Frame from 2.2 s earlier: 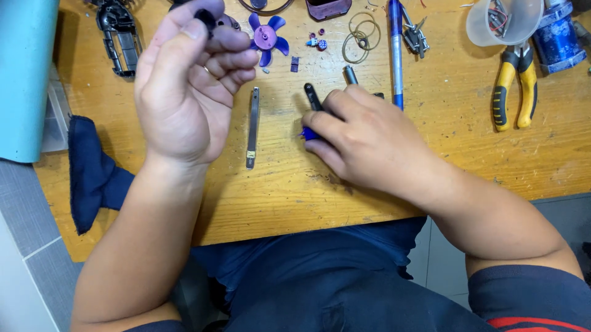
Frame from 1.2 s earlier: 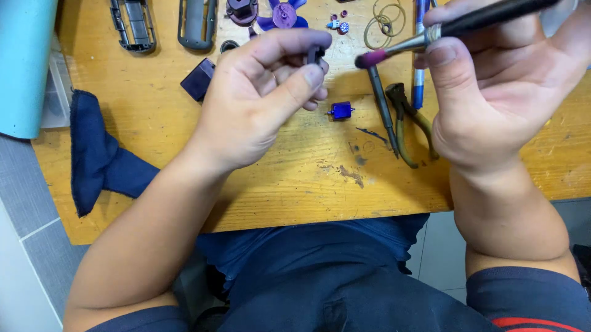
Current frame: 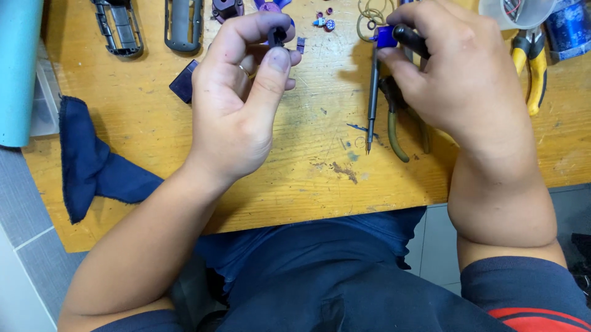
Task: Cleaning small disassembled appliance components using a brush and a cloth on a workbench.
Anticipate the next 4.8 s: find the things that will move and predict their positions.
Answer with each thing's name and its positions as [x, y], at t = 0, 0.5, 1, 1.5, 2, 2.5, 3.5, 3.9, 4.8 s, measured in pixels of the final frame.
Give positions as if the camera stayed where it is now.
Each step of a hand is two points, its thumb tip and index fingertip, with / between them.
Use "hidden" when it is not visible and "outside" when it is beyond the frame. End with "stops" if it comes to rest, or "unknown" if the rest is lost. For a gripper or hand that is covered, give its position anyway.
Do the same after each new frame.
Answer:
pink-bristled brush with black handle: [411, 40] [375, 60] [394, 14] [465, 80] [398, 105] [393, 120] [370, 139] [398, 136] [390, 132]
small black round plastic cap: [277, 36] [278, 40] [289, 47] [324, 69] [321, 79] [322, 79] [320, 86] stops
small blue motor: [385, 37] [355, 57] [371, 8] [382, 11] stops
left hand: [283, 56]/[283, 24] [281, 56]/[284, 25] [293, 64]/[298, 36] [324, 89]/[333, 50] [320, 95]/[332, 58] [316, 87]/[332, 73] [314, 88]/[333, 81] [315, 90]/[336, 83] [316, 95]/[337, 95]
right hand: [389, 49]/[396, 19] [360, 68]/[360, 36] [375, 23]/outside [501, 72]/[439, 68] [371, 104]/[375, 92] [370, 130]/[365, 110] [348, 151]/[340, 132] [376, 149]/[366, 122] [368, 142]/[360, 118]

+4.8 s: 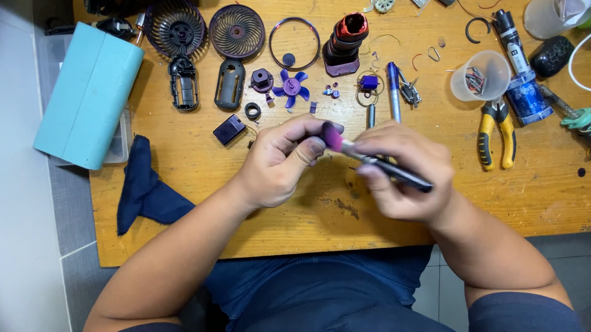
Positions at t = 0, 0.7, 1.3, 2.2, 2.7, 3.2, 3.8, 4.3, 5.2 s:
pink-bristled brush with black handle: [377, 161] [386, 154] [370, 164] [376, 142] [357, 153] [378, 126] [372, 128] [349, 152] [320, 139]
small black round plastic cap: [326, 132] [324, 133] [326, 133] [325, 141] [322, 145] [330, 143] [323, 128] [321, 133] [268, 87]
left hand: [323, 136]/[338, 137] [321, 142]/[334, 124] [321, 141]/[336, 123] [333, 152]/[333, 132] [329, 151]/[322, 136] [338, 157]/[337, 130] [322, 143]/[328, 117] [317, 140]/[334, 132] [276, 97]/[280, 81]
right hand: [360, 168]/[355, 152] [373, 167]/[364, 149] [363, 174]/[352, 154] [370, 150]/[362, 137] [353, 166]/[342, 152] [380, 129]/[367, 121] [371, 137]/[368, 127] [348, 174]/[340, 156] [358, 166]/[323, 141]

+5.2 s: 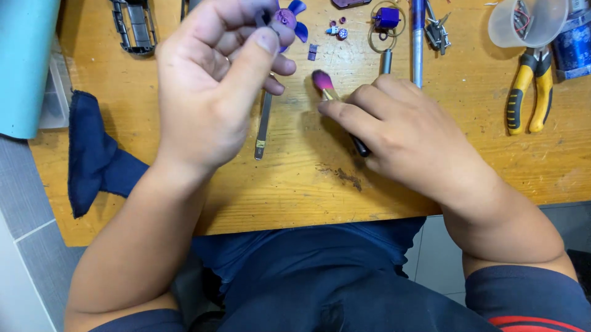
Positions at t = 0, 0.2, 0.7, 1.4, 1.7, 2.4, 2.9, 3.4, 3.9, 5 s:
pink-bristled brush with black handle: [334, 101] [330, 105] [330, 113] [340, 127] [350, 135] [385, 106] stops
small black round plastic cap: [264, 19] [282, 48] [315, 124] [317, 116] [317, 116] [317, 116] [317, 116] [317, 116] hidden hidden
dark blue cloth: [96, 157] [96, 157] [96, 157] [96, 157] [96, 157] [96, 157] [103, 142] [107, 149] [335, 157] [380, 72]
tiny pale grey component: [285, 61] [285, 61] [285, 61] [309, 65] [321, 67] [350, 98] [381, 99] [374, 112] [431, 122] [380, 109]
left hand: [273, 39]/[277, 16] [293, 61]/[296, 36] [317, 140]/[310, 112] [288, 67]/[274, 68] [324, 72]/[317, 65] [350, 112]/[349, 92] [162, 176]/[158, 165] [101, 190]/[89, 189] [251, 206]/[255, 186] [322, 129]/[339, 80]
right hand: [366, 130]/[327, 101] [352, 140]/[321, 109] [340, 125]/[330, 98] [336, 137]/[336, 110] [336, 108]/[332, 83] [358, 97]/[348, 107] [393, 95]/[378, 101] [382, 113]/[374, 112] [437, 126]/[440, 114] [370, 112]/[416, 80]

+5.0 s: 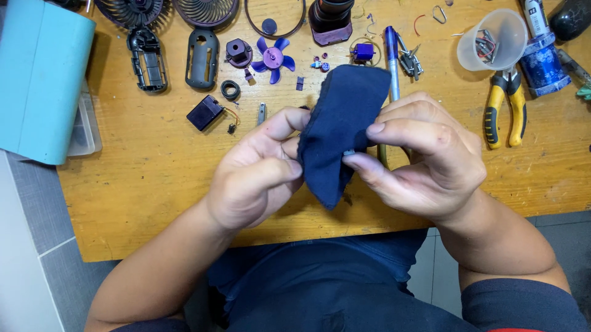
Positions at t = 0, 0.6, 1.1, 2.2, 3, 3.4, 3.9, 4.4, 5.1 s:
dark blue cloth: [340, 129] [338, 172] [329, 177] [322, 184] [322, 186] [323, 180] [325, 170] [323, 173] [325, 180]
left hand: [301, 170]/[315, 128] [332, 187]/[344, 180] [328, 162]/[328, 161] [337, 173]/[326, 122] [331, 186]/[320, 124] [321, 169]/[315, 119] [332, 161]/[328, 112] [322, 162]/[334, 151] [327, 172]/[332, 161]
right hand: [342, 155]/[376, 131] [353, 183]/[358, 155] [346, 161]/[354, 153] [348, 161]/[340, 147] [356, 200]/[379, 187] [349, 203]/[365, 189] [356, 178]/[347, 149] [353, 181]/[347, 156] [343, 171]/[345, 174]

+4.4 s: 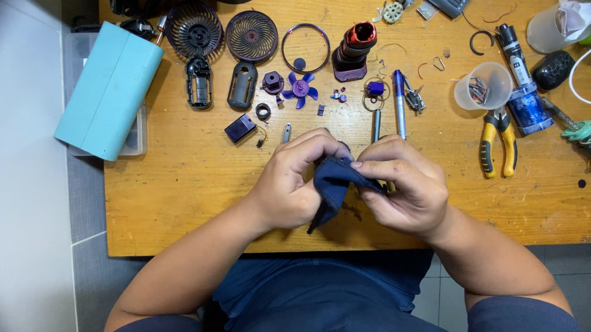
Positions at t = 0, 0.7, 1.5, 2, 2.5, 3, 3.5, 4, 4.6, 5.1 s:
dark blue cloth: [335, 183] [336, 190] [341, 181] [344, 193] [344, 193] [341, 194] [347, 189] [351, 182] [341, 180] [340, 188]
left hand: [335, 173]/[346, 163] [339, 182]/[344, 172] [344, 165]/[345, 159] [348, 175]/[352, 179] [349, 172]/[354, 180] [347, 169]/[351, 170] [353, 170]/[350, 172] [353, 168]/[346, 172] [345, 172]/[349, 165] [349, 170]/[346, 156]
right hand: [362, 190]/[358, 168] [353, 181]/[355, 184] [364, 179]/[359, 172] [363, 180]/[358, 171] [363, 177]/[362, 172] [360, 174]/[357, 172] [371, 165]/[363, 172] [377, 161]/[361, 166] [363, 169]/[362, 183] [354, 166]/[346, 168]

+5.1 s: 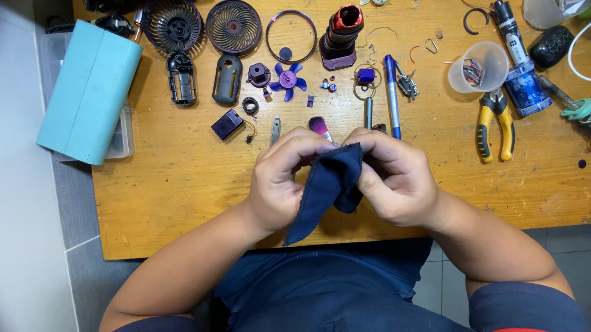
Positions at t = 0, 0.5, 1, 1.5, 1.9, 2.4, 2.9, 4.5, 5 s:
dark blue cloth: [332, 182] [341, 179] [341, 179] [355, 173] [347, 164] [345, 163] [341, 161] [496, 101] [493, 127]
left hand: [340, 164]/[336, 149] [344, 173]/[344, 160] [324, 163]/[336, 155] [316, 171]/[333, 147] [323, 163]/[318, 132] [346, 177]/[347, 145] [344, 172]/[339, 158] [314, 148]/[302, 141] [320, 140]/[316, 117]
right hand: [346, 159]/[338, 161] [359, 152]/[358, 170] [358, 153]/[355, 165] [381, 138]/[366, 158] [371, 148]/[359, 146] [364, 153]/[356, 154] [357, 153]/[350, 172] [551, 107]/[548, 74] [379, 160]/[398, 128]

